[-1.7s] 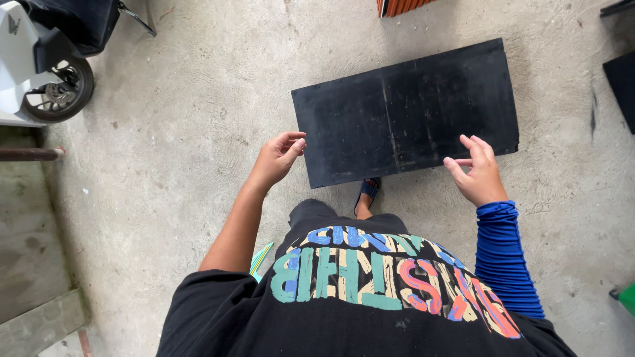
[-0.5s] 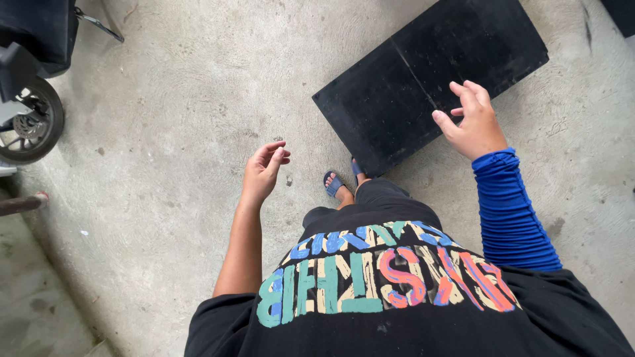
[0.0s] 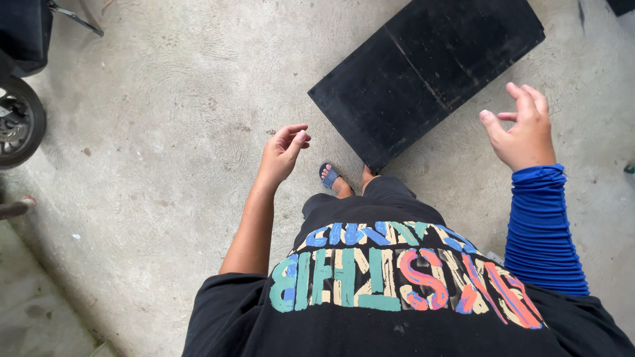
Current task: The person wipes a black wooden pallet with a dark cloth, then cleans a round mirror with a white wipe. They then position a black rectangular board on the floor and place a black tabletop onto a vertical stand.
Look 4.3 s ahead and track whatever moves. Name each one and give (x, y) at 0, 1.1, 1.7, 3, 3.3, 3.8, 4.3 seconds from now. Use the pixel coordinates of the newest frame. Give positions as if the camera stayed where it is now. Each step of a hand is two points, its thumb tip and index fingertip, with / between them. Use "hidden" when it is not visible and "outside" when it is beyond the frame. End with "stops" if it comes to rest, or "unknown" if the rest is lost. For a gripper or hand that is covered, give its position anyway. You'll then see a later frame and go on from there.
left hand: (302, 135)/(306, 128) (293, 140)/(296, 132) (373, 134)/(374, 128) (392, 8)/(394, 9) outside outside outside
right hand: (486, 114)/(511, 86) (483, 98)/(514, 70) (556, 131)/(588, 106) (589, 46)/(631, 21) (598, 5)/outside outside (606, 56)/outside

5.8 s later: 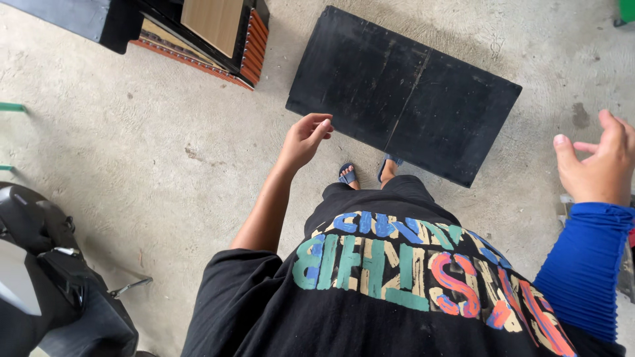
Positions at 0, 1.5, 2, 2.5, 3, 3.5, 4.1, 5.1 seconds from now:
left hand: (327, 122)/(331, 118) (345, 141)/(363, 116) (250, 229)/(262, 190) (283, 226)/(261, 213) (269, 218)/(245, 206) (250, 183)/(247, 171) (218, 189)/(221, 179) (251, 186)/(253, 176)
right hand: (562, 142)/(602, 122) (356, 199)/(332, 170) (261, 173)/(245, 152) (267, 200)/(247, 218) (386, 76)/(336, 83) (442, 82)/(398, 86) (448, 99)/(406, 90) (474, 131)/(436, 127)

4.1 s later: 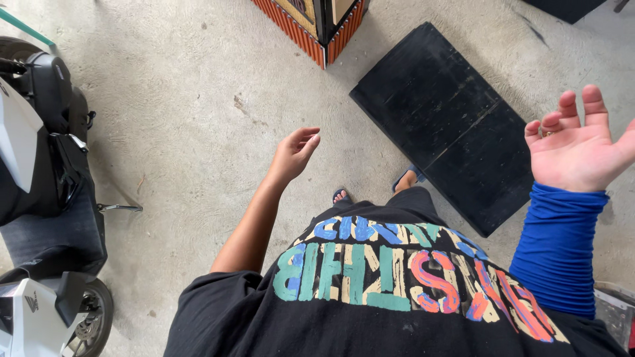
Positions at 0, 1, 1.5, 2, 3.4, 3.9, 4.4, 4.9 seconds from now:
black rectangular wooden board: (454, 129) (454, 129) (454, 129) (454, 129) (454, 129) (396, 156) (376, 171) (352, 176)
left hand: (318, 138)/(319, 131) (356, 148)/(355, 140) (298, 139)/(301, 134) (314, 166)/(318, 162) (308, 131)/(309, 143) (320, 114)/(319, 123) (290, 139)/(291, 142) (272, 150)/(274, 154)
right hand: outside/(588, 105) (618, 174)/(573, 158) (551, 199)/(511, 180) (540, 269)/(515, 250) (370, 204)/(362, 210) (376, 189)/(370, 185) (357, 222)/(346, 221) (356, 223)/(369, 235)

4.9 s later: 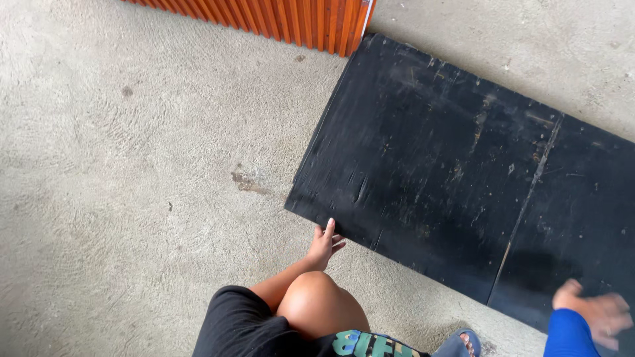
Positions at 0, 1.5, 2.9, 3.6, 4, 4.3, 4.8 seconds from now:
black rectangular wooden board: (501, 193) (343, 155) (116, 199) (99, 215) (160, 237) stops
left hand: (332, 220)/(332, 223) (194, 224)/(182, 231) (247, 192)/(203, 182) (227, 241)/(175, 225) (234, 241)/(175, 226) (247, 232)/(186, 220) (264, 206)/(203, 201)
right hand: (567, 271)/(613, 282) (353, 189)/(363, 156) (327, 250)/(312, 227) (318, 145)/(312, 127) (258, 208)/(268, 200) (259, 198)/(269, 201) (269, 167)/(281, 172)

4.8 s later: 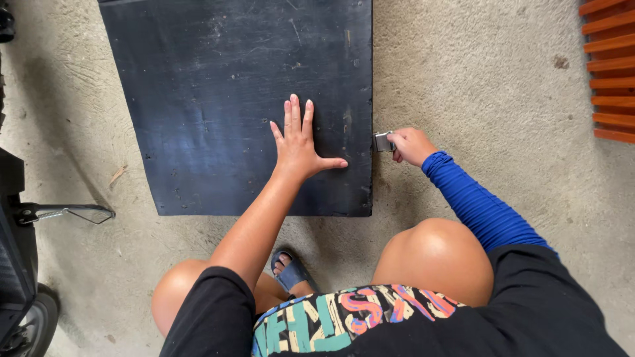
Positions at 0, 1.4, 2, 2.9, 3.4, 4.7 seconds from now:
left hand: (345, 168)/(305, 101) (345, 168)/(303, 101) (342, 171)/(302, 105) (364, 138)/(350, 103) (362, 145)/(347, 111) (366, 139)/(355, 100)
right hand: (386, 130)/(389, 144) (377, 86)/(366, 110) (379, 95)/(368, 114) (373, 96)/(374, 104) (375, 100)/(368, 115) (515, 197)/(512, 193)

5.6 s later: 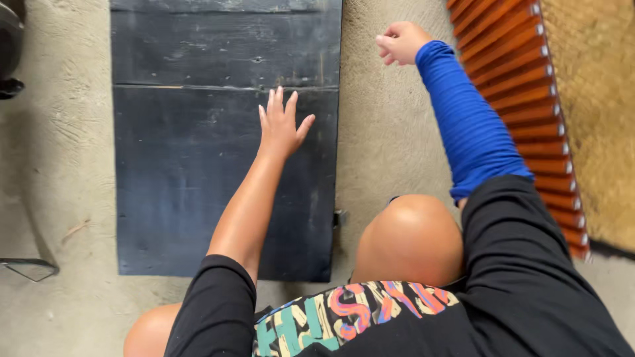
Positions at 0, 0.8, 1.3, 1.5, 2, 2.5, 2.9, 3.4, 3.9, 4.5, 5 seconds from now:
left hand: (318, 113)/(297, 83) (337, 67)/(322, 31) (331, 72)/(320, 38) (331, 72)/(320, 39) (334, 71)/(323, 37) (336, 75)/(325, 42) (338, 80)/(326, 47) (340, 85)/(328, 54) stops
right hand: (365, 36)/(370, 43) outside outside outside outside outside outside outside outside outside outside

